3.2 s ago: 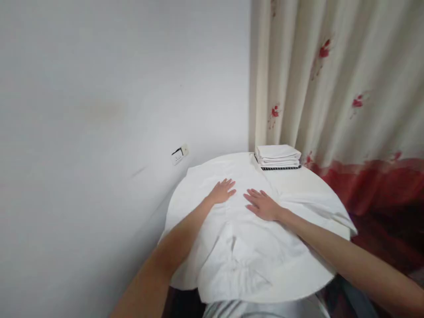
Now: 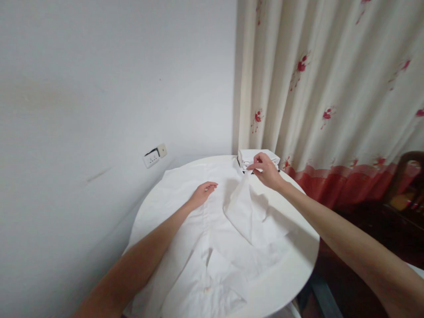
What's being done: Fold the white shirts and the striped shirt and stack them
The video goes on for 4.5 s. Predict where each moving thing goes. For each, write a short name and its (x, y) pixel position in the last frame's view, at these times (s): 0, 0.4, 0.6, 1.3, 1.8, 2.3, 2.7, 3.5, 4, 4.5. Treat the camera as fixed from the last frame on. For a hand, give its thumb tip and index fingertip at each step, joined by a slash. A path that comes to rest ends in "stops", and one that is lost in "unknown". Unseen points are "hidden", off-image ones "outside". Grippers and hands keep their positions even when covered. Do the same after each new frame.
left hand: (216, 186)/(218, 186) (211, 183)/(207, 168) (201, 172)/(208, 169) (188, 195)/(191, 185) (160, 192)/(162, 186) (170, 182)/(173, 177) (171, 184)/(175, 180) (170, 184)/(170, 182) (188, 183)/(189, 177) (205, 188)/(207, 181)
right hand: (253, 169)/(247, 170) (223, 180)/(218, 180) (220, 190)/(216, 170) (244, 192)/(241, 192) (244, 192)/(242, 196) (248, 194)/(246, 197) (264, 181)/(258, 179) (249, 197)/(250, 196) (247, 204)/(240, 197) (241, 247)/(232, 228)

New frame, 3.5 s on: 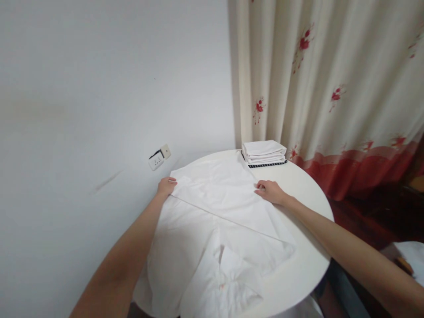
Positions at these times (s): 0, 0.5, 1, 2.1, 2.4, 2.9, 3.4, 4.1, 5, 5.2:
left hand: (177, 183)/(177, 182) (194, 181)/(195, 176) (212, 185)/(213, 178) (186, 188)/(185, 182) (212, 191)/(213, 182) (212, 188)/(212, 181) (200, 183)/(198, 177) (196, 185)/(195, 181) (203, 184)/(198, 178) (200, 183)/(193, 178)
right hand: (257, 191)/(257, 190) (255, 199)/(247, 192) (252, 242)/(241, 224) (253, 206)/(250, 195) (242, 204)/(239, 192) (232, 208)/(229, 196) (235, 205)/(233, 195) (239, 200)/(238, 191) (232, 208)/(230, 197) unknown

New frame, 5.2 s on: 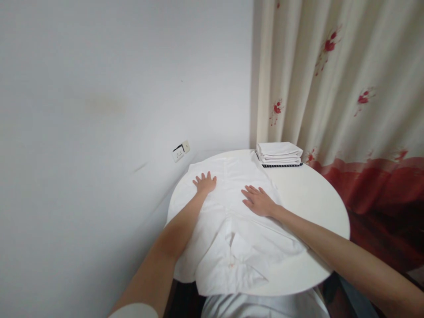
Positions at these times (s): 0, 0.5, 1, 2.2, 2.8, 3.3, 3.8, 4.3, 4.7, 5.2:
left hand: (215, 177)/(208, 172) (212, 175)/(210, 174) (180, 203)/(177, 196) (163, 194)/(162, 196) (221, 196)/(225, 195) (193, 190)/(196, 186) (166, 230)/(168, 220) (155, 171)/(159, 167) (230, 172)/(241, 162) (213, 226)/(216, 214)

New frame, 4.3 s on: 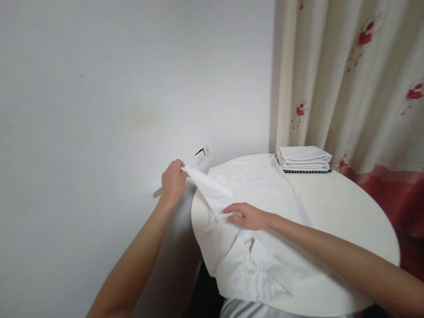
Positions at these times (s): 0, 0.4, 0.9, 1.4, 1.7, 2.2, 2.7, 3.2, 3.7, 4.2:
left hand: (182, 172)/(185, 169) (250, 175)/(261, 166) (233, 227)/(236, 216) (213, 225)/(221, 221) (192, 226)/(199, 223) (182, 234)/(185, 227) (198, 205)/(201, 201) (195, 204)/(198, 199) (192, 260)/(198, 238) (183, 263)/(189, 257)
right hand: (229, 217)/(223, 213) (274, 172)/(274, 171) (265, 170)/(269, 166) (273, 175)/(271, 173) (261, 159)/(262, 151) unknown

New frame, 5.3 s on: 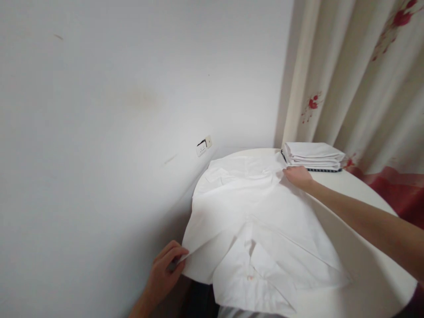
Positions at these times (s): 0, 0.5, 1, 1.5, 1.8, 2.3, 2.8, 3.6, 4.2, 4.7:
left hand: (183, 258)/(187, 258) (189, 216)/(188, 216) (189, 207)/(189, 204) (196, 200)/(198, 194) (215, 210)/(216, 199) (198, 229)/(204, 213) (188, 260)/(204, 248) (198, 283)/(210, 276) (202, 280)/(215, 267) (203, 271)/(206, 273)
right hand: (288, 175)/(288, 176) (259, 187)/(257, 187) (251, 198)/(248, 191) (251, 198)/(248, 189) (249, 199)/(249, 188) (262, 210)/(257, 195) (318, 291)/(291, 257) (357, 267)/(340, 258) (337, 285)/(317, 272) (355, 262)/(348, 260)

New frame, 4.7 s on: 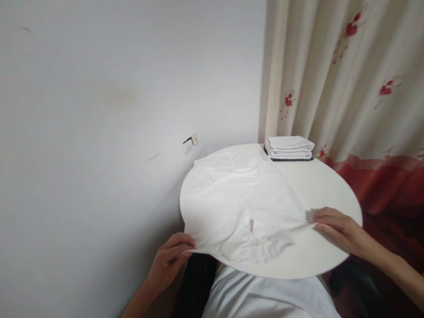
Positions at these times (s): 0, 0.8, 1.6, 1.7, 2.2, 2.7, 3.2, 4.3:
white long-sleeved shirt: (240, 203) (239, 194) stops
left hand: (191, 252)/(195, 254) (192, 244)/(184, 254) (257, 252)/(251, 221) (252, 252)/(246, 221) (203, 253)/(203, 231) (190, 254)/(199, 242) (182, 247)/(190, 240) (189, 260)/(199, 252)
right hand: (318, 227)/(314, 228) (309, 212)/(315, 219) (260, 241)/(253, 214) (268, 237)/(261, 210) (305, 230)/(299, 206) (312, 223)/(296, 215) (314, 221)/(301, 215) (314, 222)/(303, 216)

